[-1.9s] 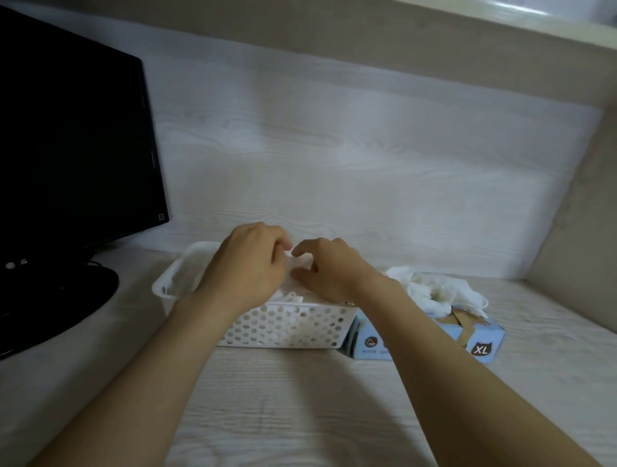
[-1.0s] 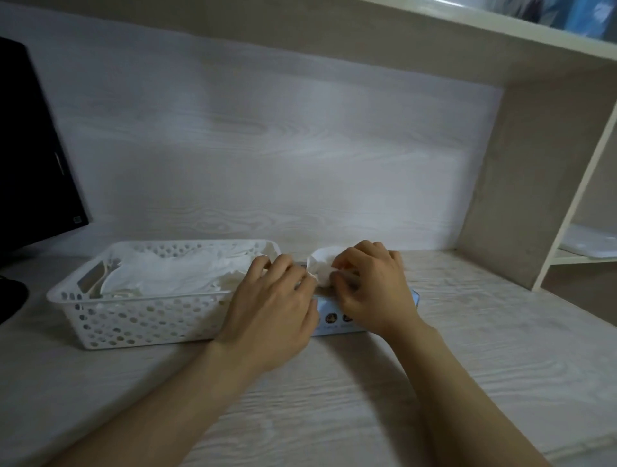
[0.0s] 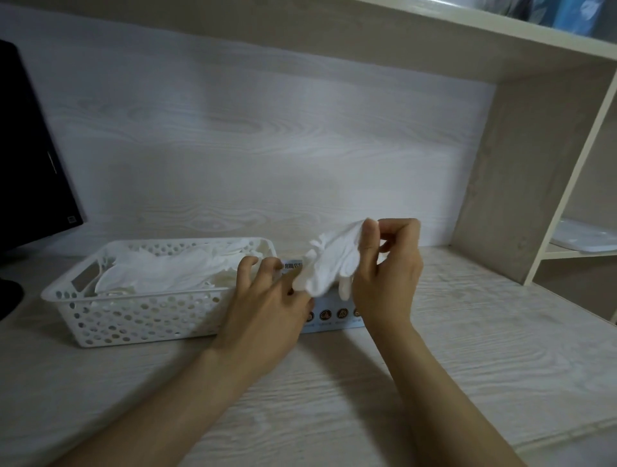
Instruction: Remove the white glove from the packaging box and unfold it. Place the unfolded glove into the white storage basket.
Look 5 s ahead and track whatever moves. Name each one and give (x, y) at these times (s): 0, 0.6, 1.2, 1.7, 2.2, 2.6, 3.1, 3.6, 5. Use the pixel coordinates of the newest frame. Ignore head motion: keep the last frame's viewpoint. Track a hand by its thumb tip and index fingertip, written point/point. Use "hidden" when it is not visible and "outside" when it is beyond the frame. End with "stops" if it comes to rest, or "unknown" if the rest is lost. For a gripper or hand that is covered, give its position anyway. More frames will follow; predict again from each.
white disposable glove: (335, 260) (305, 294) (275, 292) (289, 309) (291, 307) (278, 310) (277, 312) (240, 267) (199, 269)
left hand: (300, 307)/(303, 295) (301, 284)/(293, 278) (251, 241)/(236, 279) (302, 291)/(297, 253) (260, 242)/(259, 255) (220, 232)/(236, 228) (226, 250)/(241, 245) (185, 212)/(178, 205) (170, 245)/(169, 261)
right hand: (372, 222)/(373, 231) (323, 258)/(305, 254) (302, 279)/(301, 277) (316, 248)/(306, 274) (311, 282)/(297, 281) (284, 293)/(293, 292) (284, 288)/(289, 290) (287, 240)/(275, 235) (204, 276)/(206, 256)

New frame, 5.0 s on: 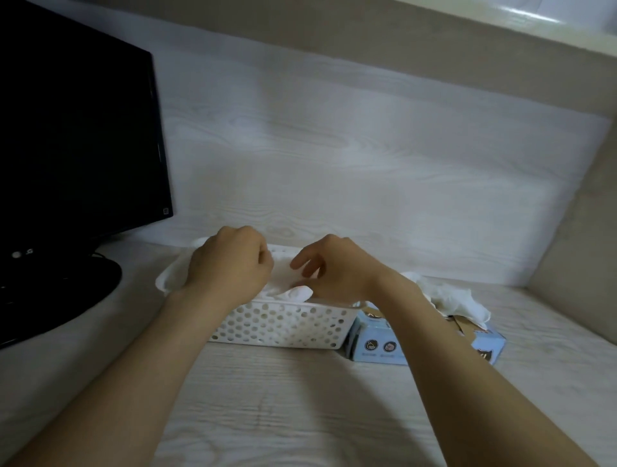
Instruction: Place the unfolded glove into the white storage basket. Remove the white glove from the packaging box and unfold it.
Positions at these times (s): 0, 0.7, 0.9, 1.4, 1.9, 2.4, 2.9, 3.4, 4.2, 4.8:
white disposable glove: (281, 277) (253, 274) (253, 274) (253, 274) (253, 274) (253, 274) (253, 274) (253, 274) hidden hidden
white disposable glove: (448, 299) (448, 299) (456, 299) (482, 293) (527, 295) (486, 313) (443, 299) (422, 330) (323, 282) (272, 277)
left hand: (263, 252)/(260, 266) (383, 317)/(371, 315) (389, 312)/(374, 318) (430, 331)/(410, 318) (418, 338)/(416, 315) (448, 320)/(432, 269) (405, 260)/(395, 267) (361, 239)/(366, 250) (264, 232)/(290, 244) (225, 252)/(238, 241)
right hand: (291, 286)/(291, 265) (432, 302)/(430, 275) (441, 301)/(437, 287) (462, 270)/(450, 280) (550, 257)/(540, 280) (470, 267)/(442, 282) (407, 302)/(411, 283) (410, 291)/(408, 303) (335, 242)/(343, 251) (305, 237)/(307, 228)

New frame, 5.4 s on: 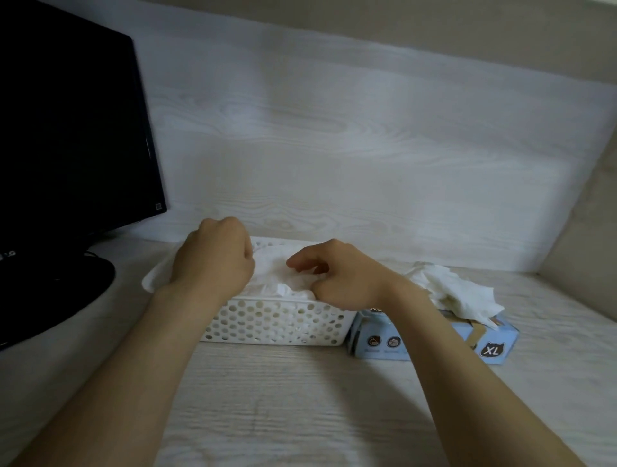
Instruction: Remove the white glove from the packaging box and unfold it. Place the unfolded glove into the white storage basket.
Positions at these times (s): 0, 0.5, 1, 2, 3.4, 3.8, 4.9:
white disposable glove: (455, 292) (455, 292) (409, 287) (409, 282) (381, 312) (372, 310) (364, 300)
left hand: (241, 256)/(247, 263) (356, 276)/(358, 282) (397, 322)/(389, 320) (429, 309)/(401, 284) (345, 240)/(359, 250) (367, 243)/(357, 234) (349, 212)/(341, 239)
right hand: (321, 285)/(289, 263) (409, 246)/(398, 255) (416, 266)/(409, 271) (415, 231)/(424, 229) (396, 253)/(368, 256) (392, 285)/(361, 276) (382, 281)/(390, 298)

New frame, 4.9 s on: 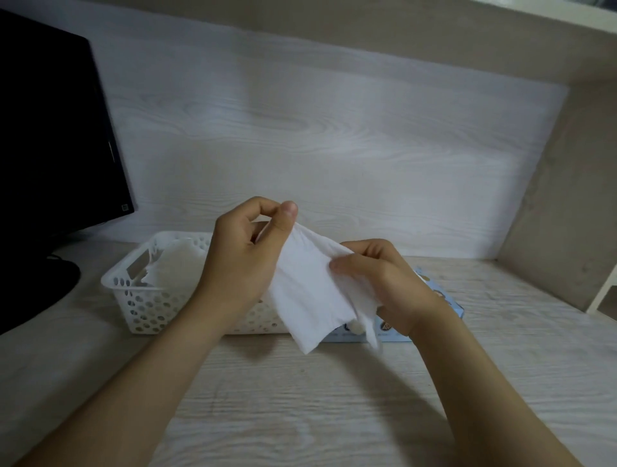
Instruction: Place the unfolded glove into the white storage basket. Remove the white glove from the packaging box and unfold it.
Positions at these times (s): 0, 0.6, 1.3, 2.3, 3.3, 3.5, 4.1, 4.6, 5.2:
white disposable glove: (310, 284) (276, 261) (229, 263) (217, 267) (202, 264) stops
white disposable glove: hidden (400, 276) (400, 276) (400, 276) (400, 276) (400, 276) (364, 272) (390, 238) (347, 261)
left hand: (294, 204)/(290, 229) (220, 213)/(210, 198) (181, 237)/(186, 237) (211, 273)/(222, 255) (226, 240)/(234, 235) (279, 246)/(285, 252) (361, 309)/(343, 299) (359, 313)/(356, 283) (344, 267)/(342, 253)
right hand: (333, 267)/(339, 283) (313, 221)/(318, 245) (245, 224)/(267, 203) (211, 268)/(212, 253) (271, 242)/(256, 237) (338, 263)/(315, 248) (370, 252)/(374, 271) (429, 210)/(417, 220) (376, 250)/(370, 222)

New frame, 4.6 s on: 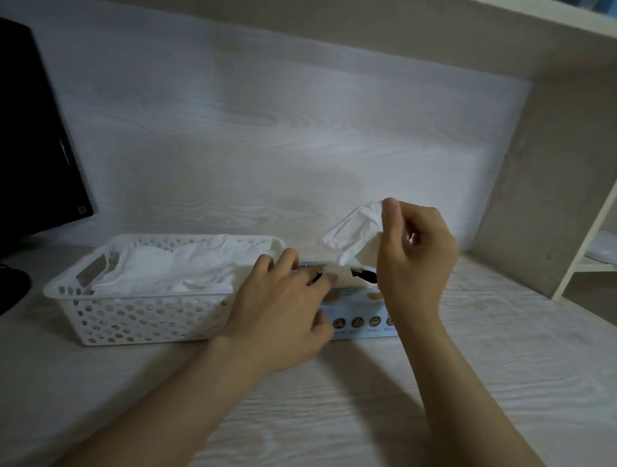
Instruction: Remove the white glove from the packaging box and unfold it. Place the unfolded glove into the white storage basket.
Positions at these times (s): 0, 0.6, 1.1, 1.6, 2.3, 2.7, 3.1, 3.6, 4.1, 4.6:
white disposable glove: (357, 233) (312, 259) (313, 271) (305, 279) (300, 258) (283, 263) (283, 252) (287, 285) (254, 268) (206, 247)
left hand: (328, 311)/(326, 280) (310, 264)/(308, 250) (287, 264)/(297, 253) (291, 249)/(287, 259) (240, 225)/(251, 234) (250, 227)/(269, 239) (274, 239)/(275, 224) (247, 221)/(258, 232) (214, 213)/(213, 237) (170, 211)/(168, 199)
right hand: (394, 203)/(383, 214) (343, 246)/(336, 217) (344, 239)/(325, 241) (287, 290)/(296, 265) (371, 263)/(352, 252) (301, 264)/(314, 235) (306, 244)/(303, 242) (324, 222)/(314, 234) (305, 238)/(295, 237) (256, 200)/(266, 206)

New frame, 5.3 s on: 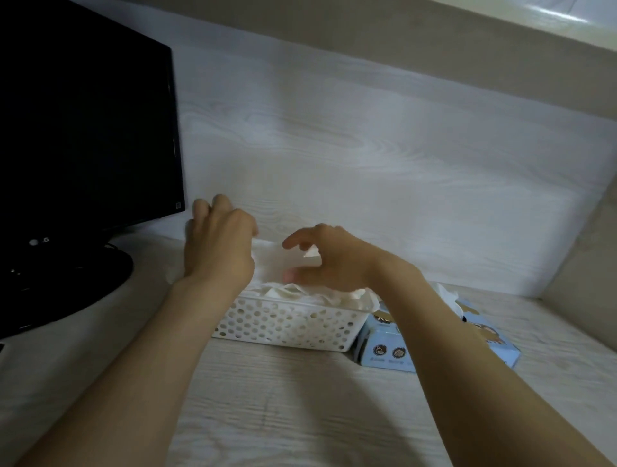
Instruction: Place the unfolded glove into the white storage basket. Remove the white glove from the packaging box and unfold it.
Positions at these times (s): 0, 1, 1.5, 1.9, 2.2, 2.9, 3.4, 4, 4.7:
white disposable glove: (447, 299) (447, 299) (397, 279) (405, 275) (402, 292) (373, 268) (385, 279) (373, 307) (357, 303)
left hand: (227, 248)/(249, 229) (316, 250)/(329, 239) (350, 285)/(354, 291) (399, 318)/(381, 257) (400, 302)/(383, 256) (360, 248)/(353, 257) (334, 221)/(330, 261) (344, 250)/(344, 278) (333, 222)/(327, 239)
right hand: (283, 274)/(283, 243) (356, 264)/(337, 252) (409, 274)/(406, 272) (414, 251)/(414, 246) (408, 255)/(410, 236) (372, 260)/(375, 264) (406, 258)/(389, 261) (366, 287)/(367, 257) (397, 280)/(387, 251)

